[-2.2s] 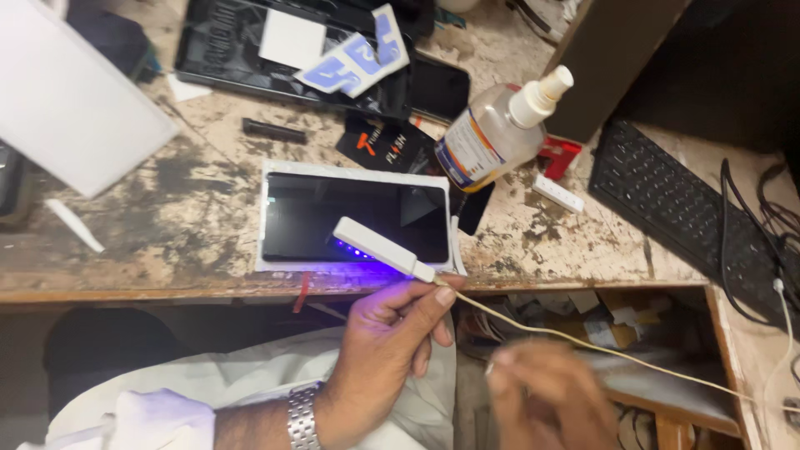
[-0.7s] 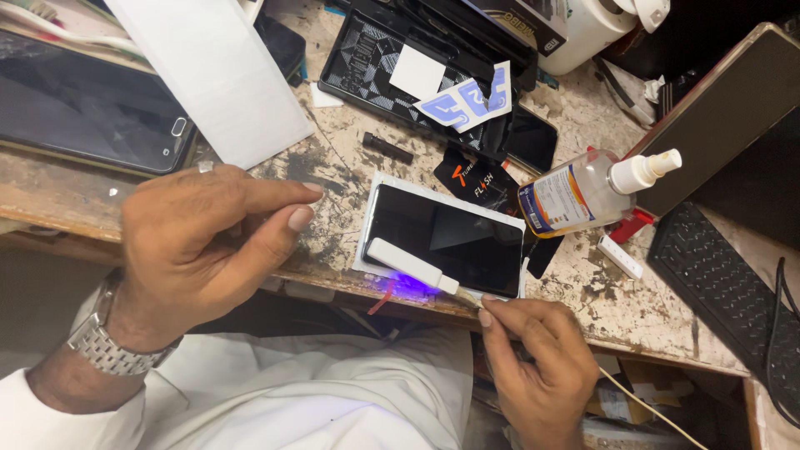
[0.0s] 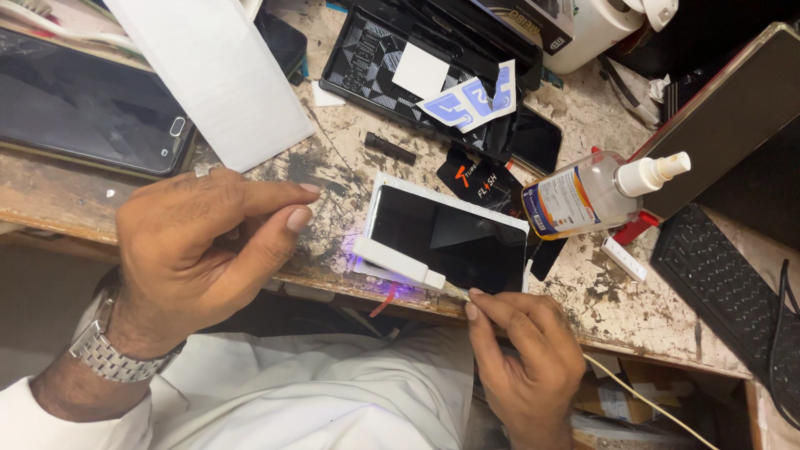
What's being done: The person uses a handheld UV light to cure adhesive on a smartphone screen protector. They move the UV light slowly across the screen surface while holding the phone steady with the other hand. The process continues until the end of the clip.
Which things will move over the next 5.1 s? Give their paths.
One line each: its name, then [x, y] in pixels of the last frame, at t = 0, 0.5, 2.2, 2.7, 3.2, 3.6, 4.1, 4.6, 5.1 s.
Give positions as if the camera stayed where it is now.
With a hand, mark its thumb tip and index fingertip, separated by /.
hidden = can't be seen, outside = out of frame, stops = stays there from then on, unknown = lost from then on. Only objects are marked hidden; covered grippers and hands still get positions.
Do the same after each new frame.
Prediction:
white UV lamp with cable: [396, 261] [393, 263] [410, 204] [412, 206] [416, 198] [424, 202] [434, 204] [451, 210] [464, 217]
left hand: [303, 209]/[301, 195] [296, 209]/[298, 193] outside unknown
right hand: [471, 307]/[478, 293] [471, 311]/[477, 299] [476, 270]/[486, 257] [477, 274]/[484, 260] [480, 268]/[487, 254] [489, 270]/[494, 257] [502, 268]/[508, 255] [512, 279]/[518, 265] [520, 286]/[527, 275]

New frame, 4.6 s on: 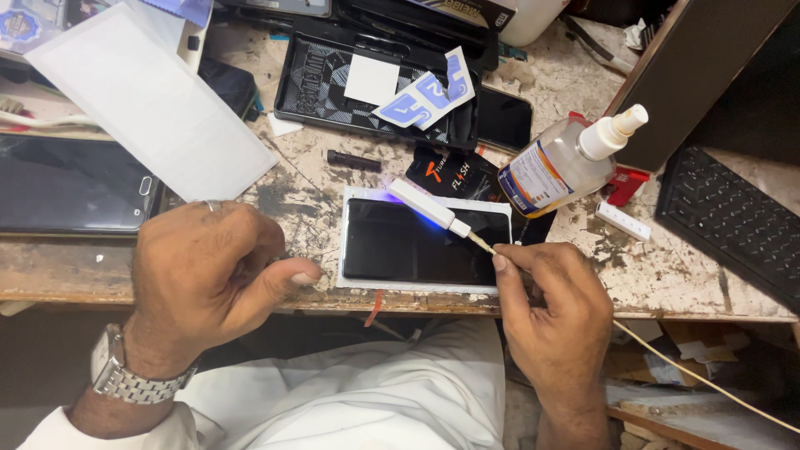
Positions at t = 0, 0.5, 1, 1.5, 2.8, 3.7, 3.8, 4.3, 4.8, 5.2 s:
white UV lamp with cable: [425, 205] [440, 208] [455, 211] [461, 211] [501, 218] [507, 221] [507, 221] [511, 229] [515, 238] [506, 247]
left hand: [319, 268]/[265, 258] [320, 268]/[262, 259] [320, 270]/[258, 261] [315, 273]/[254, 262] [312, 274]/[251, 264] [310, 274]/[252, 263] stops
right hand: [499, 262]/[502, 247] [509, 267]/[514, 255] [521, 270]/[526, 258] [528, 271]/[533, 259] [565, 281]/[572, 269] [566, 287]/[572, 274] [565, 288]/[571, 275] [563, 300]/[570, 287] [565, 309]/[572, 298] [565, 313]/[575, 301]

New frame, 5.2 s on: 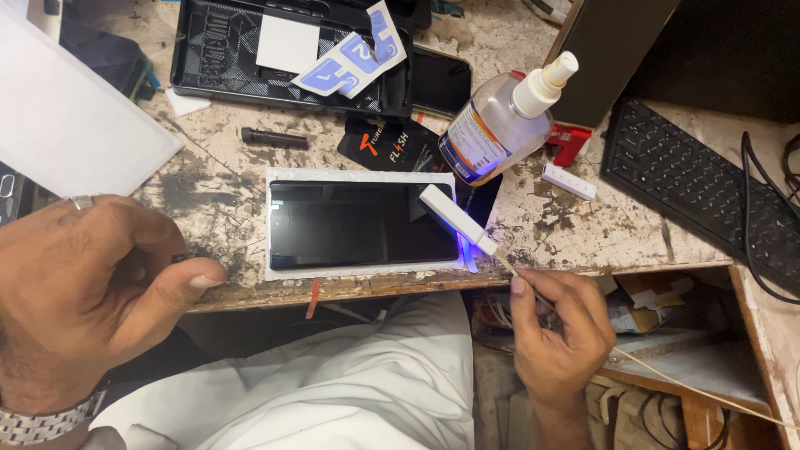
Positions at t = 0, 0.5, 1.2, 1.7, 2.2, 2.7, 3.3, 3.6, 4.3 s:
white UV lamp with cable: [455, 217] [448, 234] [440, 246] [432, 248] [414, 252] [396, 255] [376, 256] [365, 259] [334, 257]
right hand: [518, 279]/[526, 266] [515, 286]/[521, 274] [510, 289]/[515, 279] [506, 284]/[512, 277] [493, 281]/[497, 273] [478, 279]/[482, 270] [461, 277]/[465, 269] [452, 276]/[454, 268] [425, 271]/[429, 262]

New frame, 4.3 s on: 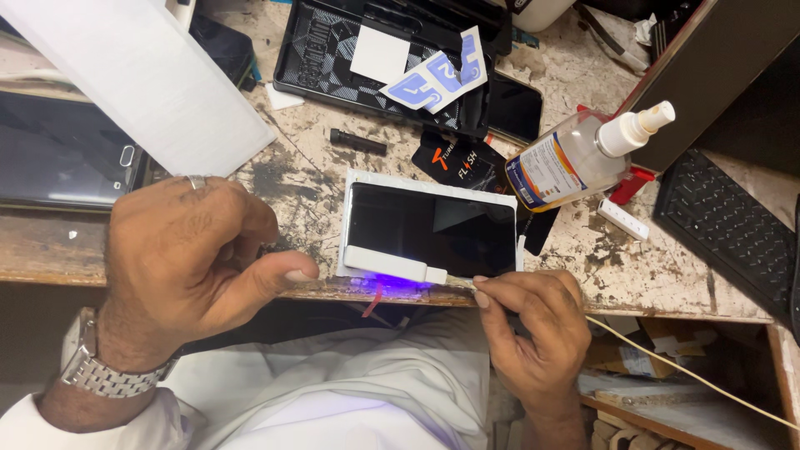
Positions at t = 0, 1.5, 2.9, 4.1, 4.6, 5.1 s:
white UV lamp with cable: [392, 265] [386, 213] [412, 194] [473, 202] [493, 208] [506, 193]
left hand: [317, 270]/[253, 247] [313, 276]/[255, 246] [304, 267]/[245, 246] [298, 266]/[237, 247] [322, 261]/[257, 249] [392, 272]/[370, 248]
right hand: [479, 291]/[485, 283] [475, 250]/[477, 240] [501, 232]/[501, 223] [555, 255]/[556, 246] [569, 270]/[572, 262] [572, 257]/[573, 251]

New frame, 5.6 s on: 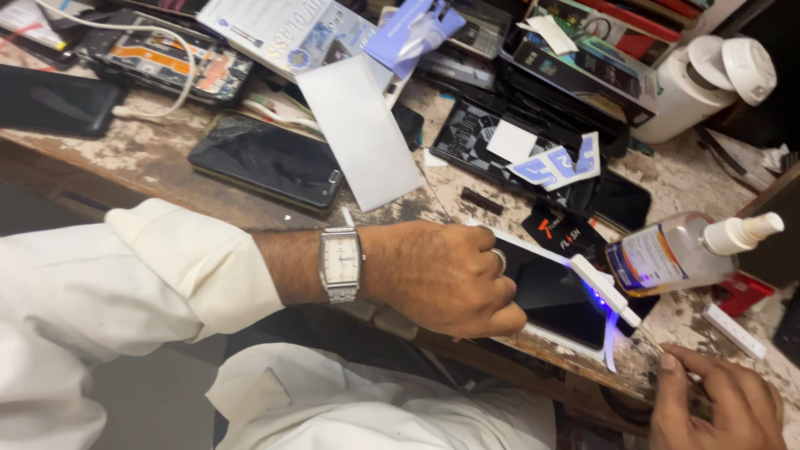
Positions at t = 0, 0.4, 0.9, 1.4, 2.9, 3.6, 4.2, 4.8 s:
white UV lamp with cable: [602, 288] [596, 290] [603, 291] [606, 292] [580, 330] [560, 339] [541, 335] [515, 325]
left hand: [495, 317]/[480, 297] [481, 351]/[451, 325] [449, 365]/[435, 349] [436, 306]/[390, 284] [422, 303]/[389, 275] [421, 301]/[387, 275] [434, 291]/[391, 272] [440, 290]/[382, 276]
right hand: [667, 363]/[674, 357] [676, 376]/[681, 370] [680, 373]/[682, 365] [675, 366]/[682, 360] [654, 397]/[661, 388] [636, 394]/[645, 391] [619, 384]/[627, 380] [597, 366]/[603, 362]

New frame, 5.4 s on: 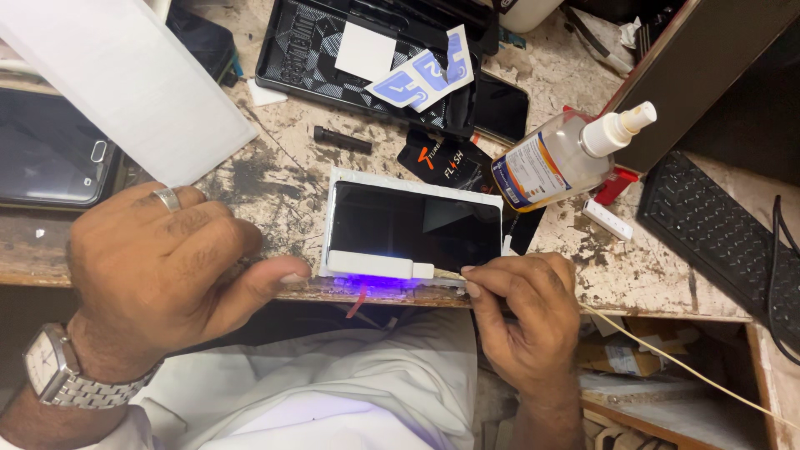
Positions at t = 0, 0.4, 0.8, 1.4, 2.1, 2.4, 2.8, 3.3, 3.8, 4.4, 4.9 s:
white UV lamp with cable: [378, 265] [375, 254] [376, 231] [373, 200] [374, 199] [374, 201] [381, 199] [381, 183] [396, 186] [426, 195] [465, 203]
right hand: [467, 278]/[472, 275] [468, 266]/[471, 261] [467, 252]/[468, 246] [464, 233]/[465, 227] [465, 228]/[466, 222] [467, 228]/[466, 222] [473, 224]/[473, 219] [470, 221]/[471, 217] [483, 226]/[485, 218] [511, 238]/[512, 230] [547, 251]/[549, 243]

